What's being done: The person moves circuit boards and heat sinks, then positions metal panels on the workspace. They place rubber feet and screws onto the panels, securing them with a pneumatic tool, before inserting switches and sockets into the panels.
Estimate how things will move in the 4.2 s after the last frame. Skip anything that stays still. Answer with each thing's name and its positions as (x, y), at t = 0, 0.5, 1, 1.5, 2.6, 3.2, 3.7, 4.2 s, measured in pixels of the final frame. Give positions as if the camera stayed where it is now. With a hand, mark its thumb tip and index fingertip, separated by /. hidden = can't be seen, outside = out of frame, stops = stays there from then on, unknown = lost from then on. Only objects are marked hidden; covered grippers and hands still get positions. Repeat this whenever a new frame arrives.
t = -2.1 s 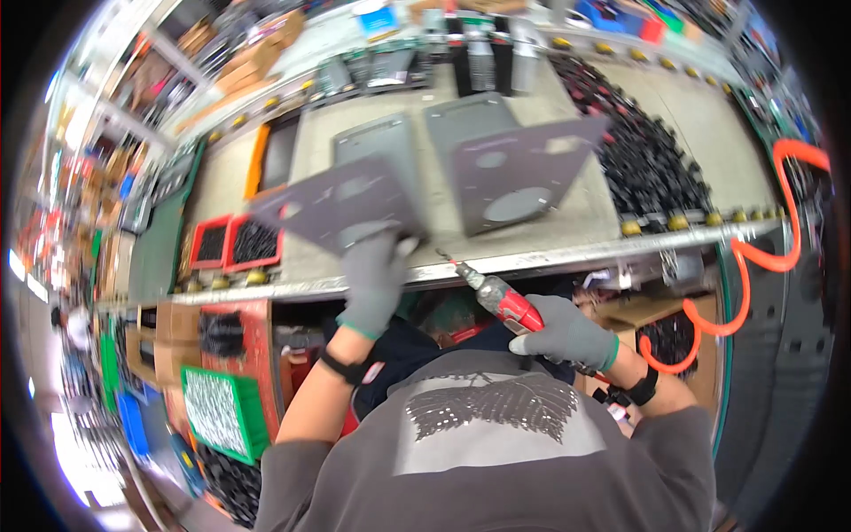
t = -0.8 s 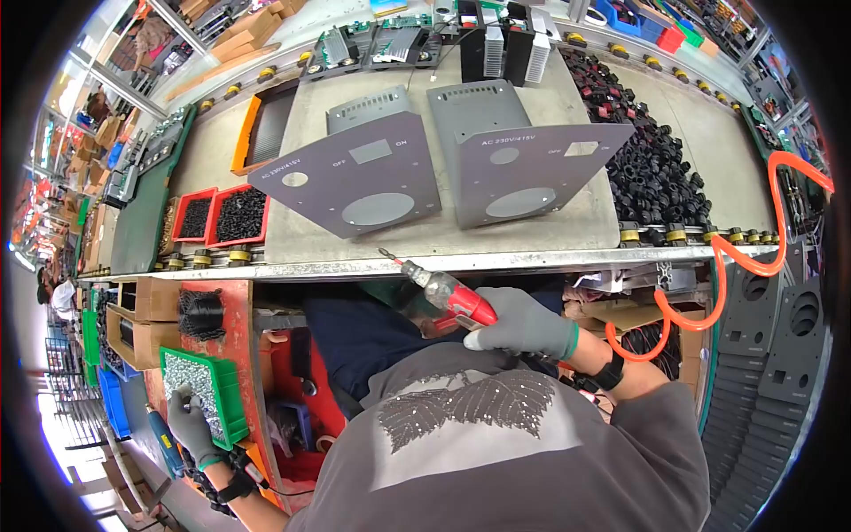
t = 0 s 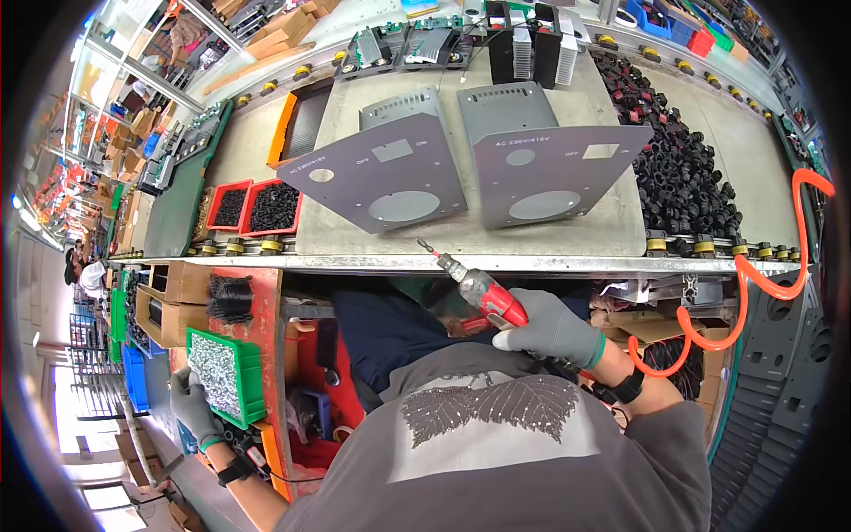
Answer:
red pneumatic screwdriver: (492, 298) (491, 304) (487, 308) (516, 294) (550, 295) (573, 232) (582, 215) (582, 215)
gray bent metal panel: (386, 170) (386, 170) (386, 170) (384, 166) (368, 155) stops
gray bent metal panel: (548, 168) (548, 168) (548, 168) (548, 168) (548, 168) (542, 161) (528, 150) (528, 150)
left hand: (194, 373)/(189, 368) (376, 252)/(382, 234) (398, 242)/(403, 223) (430, 219)/(420, 197) (424, 203)/(419, 196) (510, 224)/(493, 189) (463, 231)/(443, 188) (546, 281)/(546, 245)
right hand: (497, 342)/(503, 319) (490, 354)/(497, 325) (482, 355)/(492, 328) (506, 340)/(513, 326) (555, 338)/(570, 309) (598, 246)/(599, 206) (703, 227)/(703, 215) (713, 191)/(706, 196)

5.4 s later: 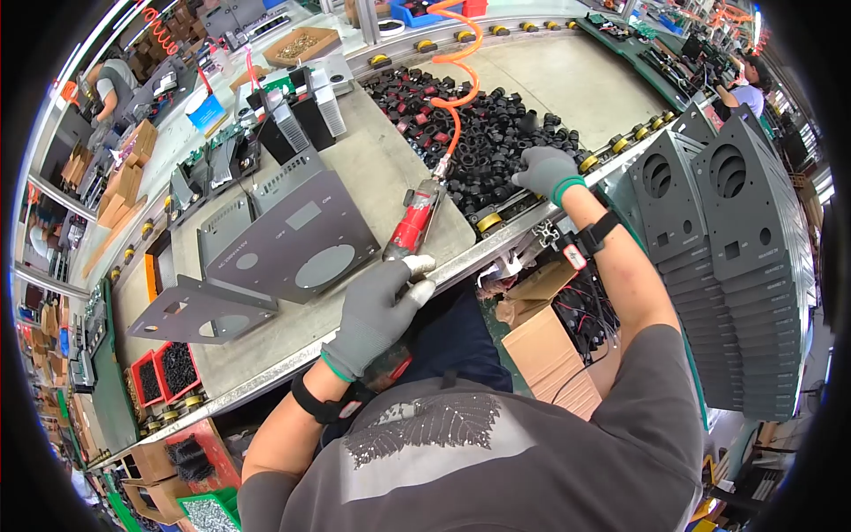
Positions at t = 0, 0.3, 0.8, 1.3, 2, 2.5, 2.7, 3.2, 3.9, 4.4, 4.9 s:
red rocker switch: hidden hidden hidden hidden (353, 222) (310, 216) (309, 225) (305, 217) stops
red rocker switch: hidden hidden hidden hidden hidden hidden hidden hidden (189, 367) (175, 332) (175, 313)
left hand: (427, 290)/(428, 264) (390, 300)/(382, 274) (366, 318)/(354, 294) (367, 320)/(356, 297) (293, 258)/(277, 183) (310, 242)/(288, 190) (308, 241)/(284, 193) (296, 239)/(264, 173) (171, 382)/(177, 318) (170, 340)/(150, 305) (172, 326)/(150, 306)
right hand: (516, 181)/(529, 168) (491, 151)/(504, 140) (418, 128)/(417, 117) (407, 122)/(399, 120) (357, 229)/(364, 206) (330, 228)/(341, 192) (323, 233)/(321, 160) (319, 227)/(323, 133) (207, 385)/(157, 366) (183, 330)/(170, 326) (176, 314)/(153, 281)

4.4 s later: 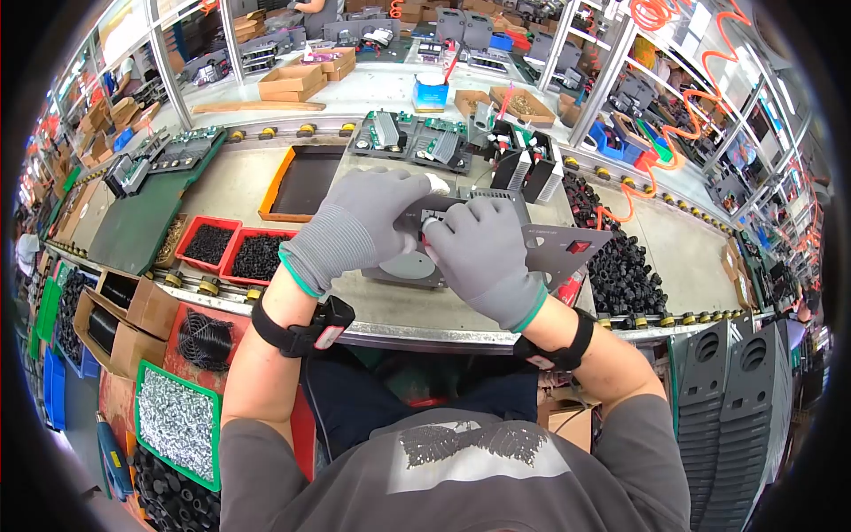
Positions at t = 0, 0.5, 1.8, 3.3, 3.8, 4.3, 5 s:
gray bent metal panel: (406, 246) (410, 248) (383, 239) stops
red rocker switch: (425, 235) (437, 223) (379, 211) stops
black plastic cable socket: hidden hidden hidden (565, 316) (489, 321) (448, 306) (358, 233)
black plastic cable socket: hidden hidden hidden (556, 316) (475, 338) (436, 339) (342, 256)
black plastic ring nut: hidden hidden hidden hidden hidden (578, 306) (586, 287)
left hand: (407, 236)/(418, 196) (427, 229)/(416, 197) (610, 341)/(606, 337) (578, 286)/(574, 304) (495, 313)/(490, 315) (449, 310)/(447, 298) (376, 240)/(350, 224)
right hand: (440, 242)/(439, 229) (436, 224)/(452, 186) (635, 320)/(637, 315) (611, 262)/(611, 257) (608, 262)/(605, 259) (589, 304)/(595, 300) (514, 137)/(491, 144)

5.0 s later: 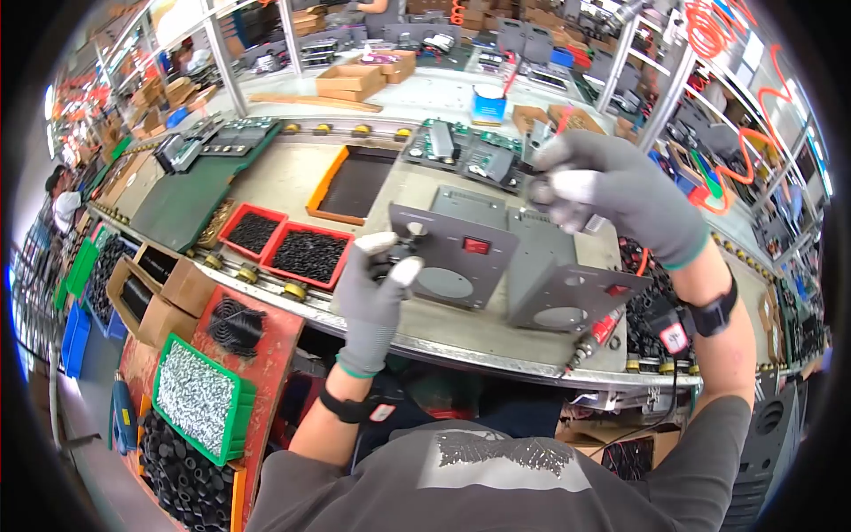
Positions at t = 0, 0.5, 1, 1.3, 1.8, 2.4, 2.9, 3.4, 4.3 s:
black plastic cable socket: (399, 250) (354, 204) (375, 188) (399, 183) (403, 185) (398, 185) (401, 188) stops
left hand: (416, 260)/(392, 239) (377, 214)/(366, 200) (353, 207)/(368, 211) (375, 217)/(373, 200) (374, 214)/(366, 210) (381, 227)/(368, 207) (377, 223)/(370, 206) (373, 224)/(361, 201) (377, 223)/(378, 205)
right hand: (564, 177)/(541, 179) (391, 197)/(384, 192) (395, 200)/(376, 193) (379, 199)/(373, 199) (377, 195)/(379, 198) (377, 194)/(383, 210) (378, 187)/(375, 211) (377, 190)/(381, 220) (397, 206)/(376, 210)

